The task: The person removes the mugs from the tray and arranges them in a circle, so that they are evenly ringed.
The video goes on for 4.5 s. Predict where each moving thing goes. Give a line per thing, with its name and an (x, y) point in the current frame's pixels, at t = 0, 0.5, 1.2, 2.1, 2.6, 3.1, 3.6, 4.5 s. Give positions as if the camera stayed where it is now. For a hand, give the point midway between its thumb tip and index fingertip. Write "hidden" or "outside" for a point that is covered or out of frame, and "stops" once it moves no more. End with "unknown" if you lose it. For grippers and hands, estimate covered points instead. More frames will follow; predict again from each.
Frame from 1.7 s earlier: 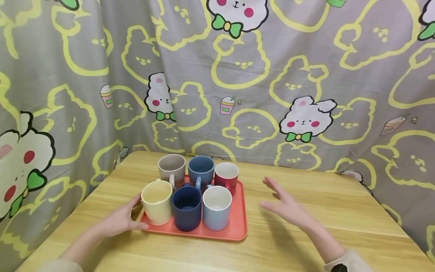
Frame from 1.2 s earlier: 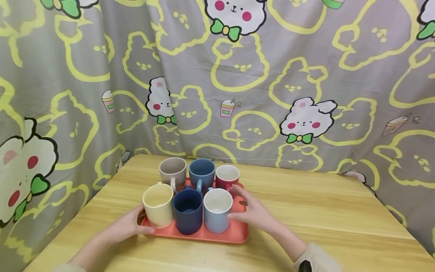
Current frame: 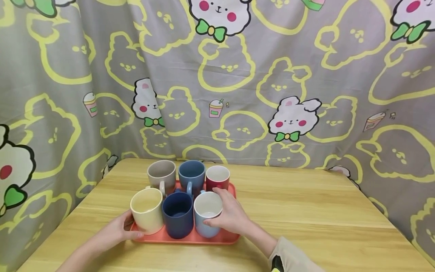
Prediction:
light blue mug with white interior: (208, 214) (209, 214) (246, 209) (289, 193) (290, 189) stops
right hand: (208, 206) (210, 204) (249, 201) (292, 186) (293, 181) (292, 179) (291, 170) (207, 190)

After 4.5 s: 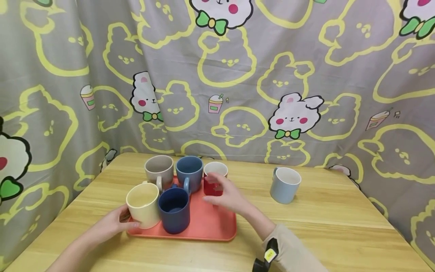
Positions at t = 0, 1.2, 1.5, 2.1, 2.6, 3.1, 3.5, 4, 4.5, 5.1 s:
navy blue mug: (175, 210) (174, 211) (175, 212) (190, 214) (224, 209) (250, 197) (258, 197) (261, 195) (263, 193) (264, 190)
right hand: (205, 187) (172, 204) (173, 205) (189, 207) (224, 201) (252, 191) (260, 190) (263, 187) (273, 189) (275, 189)

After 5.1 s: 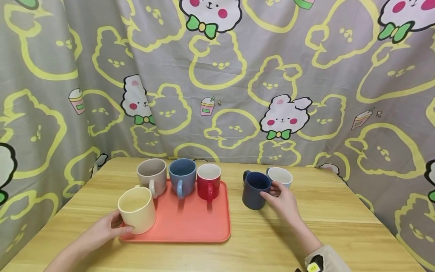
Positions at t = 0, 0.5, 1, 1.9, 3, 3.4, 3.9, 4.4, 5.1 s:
cream yellow mug: (137, 210) (137, 210) (137, 210) (137, 210) (137, 211) (136, 211) (135, 213) (144, 215) (175, 211)
right hand: (267, 188) (269, 182) (237, 187) (181, 201) (133, 205) (131, 205) (129, 208) (139, 205) (172, 201)

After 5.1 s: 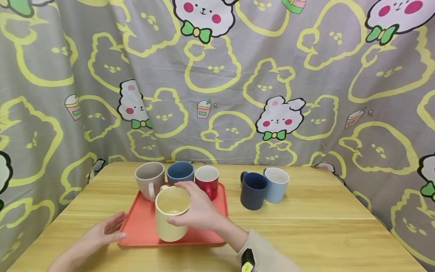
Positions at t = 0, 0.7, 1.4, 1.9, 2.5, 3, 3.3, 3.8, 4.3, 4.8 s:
cream yellow mug: (173, 213) (227, 210) (286, 212) (305, 205) (303, 199) (300, 198) stops
right hand: (170, 203) (228, 202) (290, 204) (310, 197) (307, 191) (305, 189) unknown

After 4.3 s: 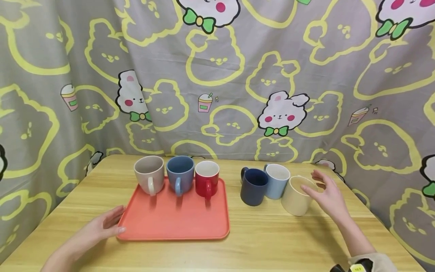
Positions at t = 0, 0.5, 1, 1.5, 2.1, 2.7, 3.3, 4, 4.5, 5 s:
red mug with white interior: (207, 178) (207, 178) (207, 178) (207, 178) (207, 179) (209, 180) (230, 184) (258, 203) (263, 208) (260, 212)
right hand: (310, 178) (271, 177) (230, 183) (207, 194) (205, 194) (211, 196) (234, 204) (264, 228) (268, 232) (263, 237)

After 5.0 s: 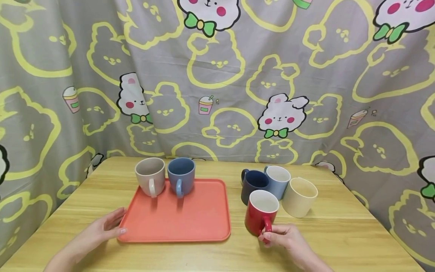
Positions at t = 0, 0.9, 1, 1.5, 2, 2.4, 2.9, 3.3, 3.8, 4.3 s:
right hand: (264, 238) (259, 233) (259, 233) (273, 220) (261, 188) (221, 167) (189, 171) (180, 185) (175, 193) (178, 191)

